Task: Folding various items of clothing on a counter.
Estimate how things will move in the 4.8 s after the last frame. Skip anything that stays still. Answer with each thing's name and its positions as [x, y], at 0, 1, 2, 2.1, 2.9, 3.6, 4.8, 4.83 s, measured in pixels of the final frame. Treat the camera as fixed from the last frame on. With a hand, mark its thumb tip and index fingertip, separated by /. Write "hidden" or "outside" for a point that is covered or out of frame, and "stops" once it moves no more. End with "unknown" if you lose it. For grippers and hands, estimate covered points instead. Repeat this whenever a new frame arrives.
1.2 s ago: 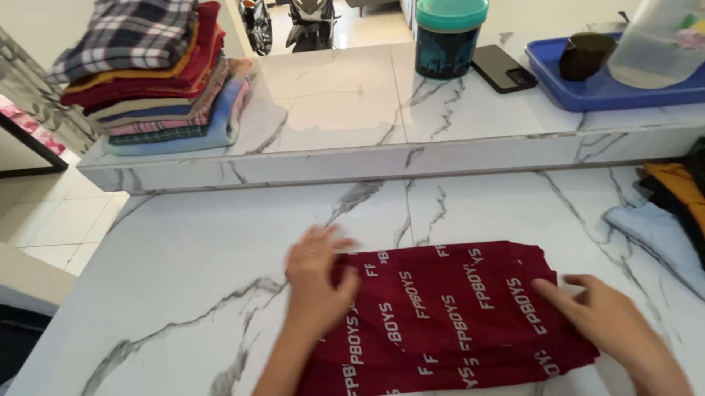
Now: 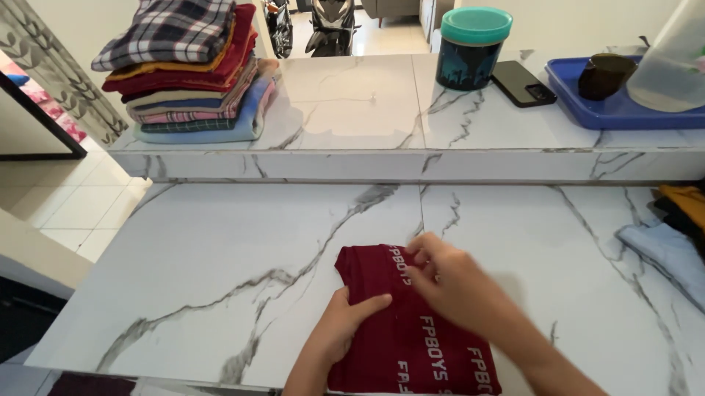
maroon FPBOYS-print garment: [410, 324] [368, 289] [287, 178] [241, 136] [191, 32] [179, 51] hidden hidden
left hand: [384, 294]/[381, 287] [329, 259]/[311, 229] [229, 179]/[214, 146] [176, 146]/[164, 99] [136, 31]/[128, 30] [152, 26]/[147, 0] [704, 176]/[686, 127] outside/[704, 137]
right hand: [408, 269]/[412, 254] [410, 288]/[416, 252] [328, 140]/[331, 123] [285, 96]/[290, 80] [212, 7]/outside [160, 23]/outside [655, 189]/[670, 150] [671, 199]/[690, 157]

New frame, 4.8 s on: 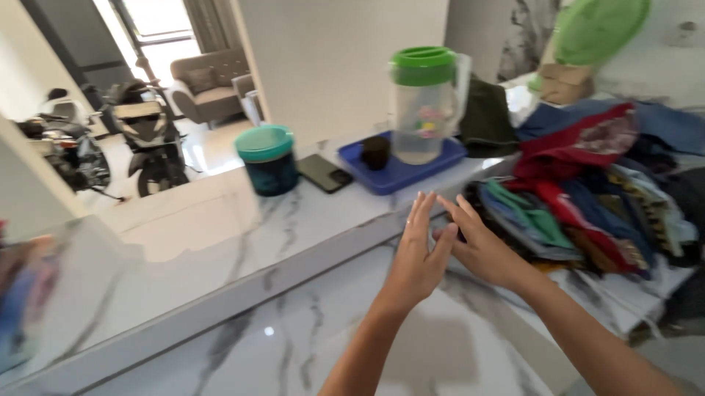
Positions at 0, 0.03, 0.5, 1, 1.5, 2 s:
left hand: [452, 227]/[430, 194] [464, 229]/[443, 196] [555, 241]/[537, 215] [544, 263]/[537, 232] [545, 264]/[536, 233] [623, 207]/[630, 190]
right hand: [439, 237]/[436, 204] [450, 240]/[448, 205] [554, 253]/[544, 233] [542, 264]/[544, 236] [542, 263]/[546, 237] [696, 192]/[704, 178]

